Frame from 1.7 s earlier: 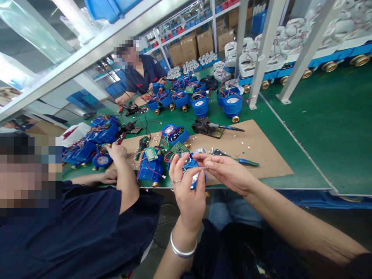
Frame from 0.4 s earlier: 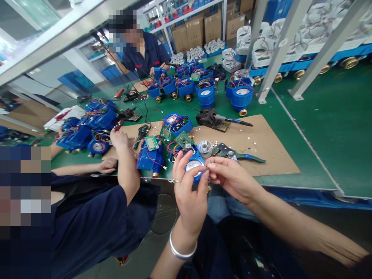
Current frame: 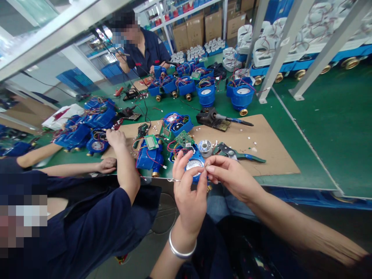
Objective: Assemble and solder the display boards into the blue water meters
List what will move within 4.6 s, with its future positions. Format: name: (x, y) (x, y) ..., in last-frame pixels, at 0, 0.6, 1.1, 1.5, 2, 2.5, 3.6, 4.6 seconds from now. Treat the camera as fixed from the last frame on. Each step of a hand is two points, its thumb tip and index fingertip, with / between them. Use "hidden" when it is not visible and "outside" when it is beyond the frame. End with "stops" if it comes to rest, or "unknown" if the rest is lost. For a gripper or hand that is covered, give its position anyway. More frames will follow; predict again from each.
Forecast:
green display circuit board: (184, 139) (184, 139) (184, 139) (184, 139) (184, 139) (184, 139) (180, 141) (173, 150)
short thin wire: (205, 168) (206, 169) (204, 169) (203, 169) (199, 168) (197, 168) (200, 153) (187, 154)
left hand: (204, 173)/(206, 171) (203, 176)/(204, 173) (203, 177)/(206, 174) (203, 176)/(204, 175) (197, 176)/(197, 174) (197, 175)/(198, 172) (176, 143)/(176, 147) (167, 154)/(170, 155)
right hand: (206, 168)/(205, 169) (207, 166)/(214, 174) (203, 169)/(211, 176) (202, 168)/(210, 177) (200, 165)/(205, 175) (197, 167)/(199, 174) (200, 153)/(202, 159) (186, 154)/(189, 160)

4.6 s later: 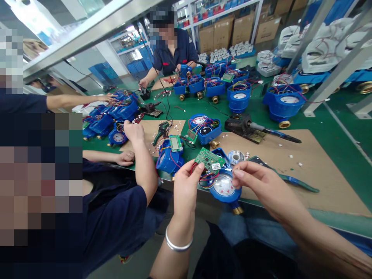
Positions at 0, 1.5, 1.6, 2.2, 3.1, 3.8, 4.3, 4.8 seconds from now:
green display circuit board: (210, 160) (219, 173) (219, 172) (220, 172) (243, 195) (220, 180) (219, 177) (218, 176)
short thin wire: (232, 170) (237, 166) (237, 167) (232, 168) (260, 175) (246, 170) (234, 170) (231, 167)
left hand: (204, 164)/(204, 165) (228, 174)/(216, 162) (228, 173)/(215, 162) (228, 172)/(215, 161) (244, 208)/(250, 212) (227, 177)/(219, 174) (226, 173)/(217, 170) (225, 172)/(217, 170)
right hand: (233, 171)/(233, 178) (239, 166)/(237, 168) (239, 168)/(237, 169) (238, 172)/(234, 172) (263, 177)/(262, 173) (250, 177)/(248, 173) (238, 173)/(235, 170) (234, 170)/(233, 172)

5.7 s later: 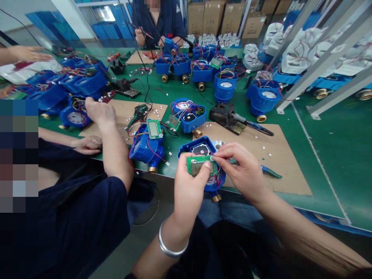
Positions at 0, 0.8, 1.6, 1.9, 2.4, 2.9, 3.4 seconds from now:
green display circuit board: (201, 165) (199, 165) (200, 165) (200, 165) (199, 165) (205, 165) (214, 155)
short thin wire: (212, 157) (210, 157) (211, 157) (211, 158) (210, 158) (232, 145) (256, 153)
left hand: (208, 162)/(198, 158) (207, 162)/(198, 158) (207, 162)/(199, 158) (208, 162)/(199, 158) (207, 162)/(198, 158) (210, 160)/(197, 149) (210, 156)/(186, 134)
right hand: (215, 158)/(215, 161) (218, 162)/(213, 160) (219, 163)/(213, 162) (217, 163)/(212, 162) (217, 163)/(211, 162) (236, 144)/(236, 148) (261, 155)/(254, 158)

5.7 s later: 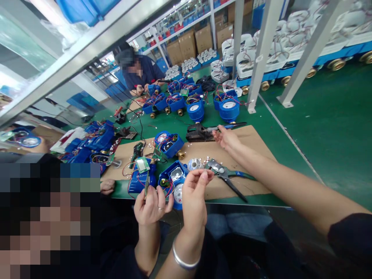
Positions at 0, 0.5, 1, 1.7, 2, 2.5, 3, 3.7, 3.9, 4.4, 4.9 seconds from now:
soldering iron with grey and blue handle: (217, 129) (223, 125) (218, 108) (208, 92) (205, 109) (192, 112) (215, 129) (217, 143) stops
short thin wire: (208, 172) (211, 167) (204, 167) (199, 169) (198, 169) (199, 170) (195, 166) (188, 159) stops
left hand: (203, 174)/(204, 174) (209, 167)/(207, 167) (192, 171)/(193, 169) (152, 198)/(149, 196) (152, 195)/(148, 194) (149, 198)/(148, 193) unknown
right hand: (220, 126)/(221, 128) (227, 120)/(226, 123) (223, 94)/(222, 104) (219, 83)/(213, 90) (212, 104)/(209, 105) (201, 108)/(199, 110) (217, 123)/(214, 126) (218, 137)/(213, 140) stops

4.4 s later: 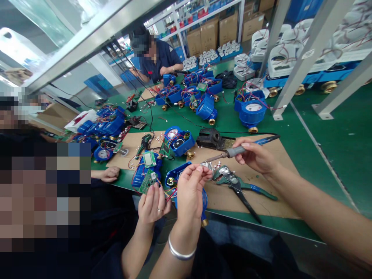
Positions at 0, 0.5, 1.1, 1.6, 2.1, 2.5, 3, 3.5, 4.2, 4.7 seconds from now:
green display circuit board: (149, 181) (149, 181) (149, 181) (149, 181) (149, 181) (149, 181) (149, 181) (155, 195) (173, 196) (164, 192)
soldering iron with grey and blue handle: (237, 150) (237, 150) (240, 143) (243, 138) (244, 136) (227, 138) stops
short thin wire: (204, 166) (204, 166) (205, 172) (158, 212) (132, 208) (141, 203) (143, 201) (142, 200) (166, 201) (169, 199)
left hand: (204, 166)/(202, 168) (204, 166)/(202, 168) (203, 172)/(202, 171) (150, 218)/(147, 215) (129, 210)/(126, 205) (137, 204)/(138, 201) (141, 206)/(143, 201) (138, 203)/(137, 200) (166, 203)/(166, 201) (172, 204)/(172, 200)
right hand: (241, 146)/(234, 148) (241, 145)/(235, 147) (245, 140)/(239, 141) (247, 138)/(243, 138) (245, 135)/(244, 137) (224, 144)/(221, 144) (189, 179)/(188, 169) (157, 213)/(147, 174) (178, 214)/(167, 178) (174, 212)/(166, 206)

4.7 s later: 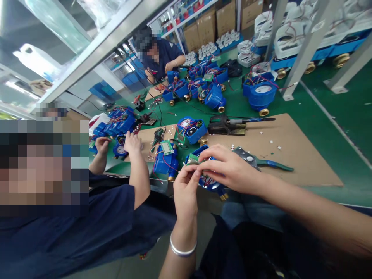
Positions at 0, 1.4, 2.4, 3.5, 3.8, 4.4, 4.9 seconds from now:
green display circuit board: (194, 160) (211, 184) (197, 176) stops
short thin wire: (198, 167) (218, 169) (207, 169) stops
left hand: (201, 170)/(200, 168) (208, 189)/(212, 193) (203, 175)/(194, 173) (204, 174)/(196, 172) (204, 174)/(196, 172) (205, 175)/(197, 173) (206, 176)/(199, 174)
right hand: (206, 173)/(198, 170) (221, 173)/(220, 168) (208, 170)/(209, 171) (207, 169)/(208, 170) stops

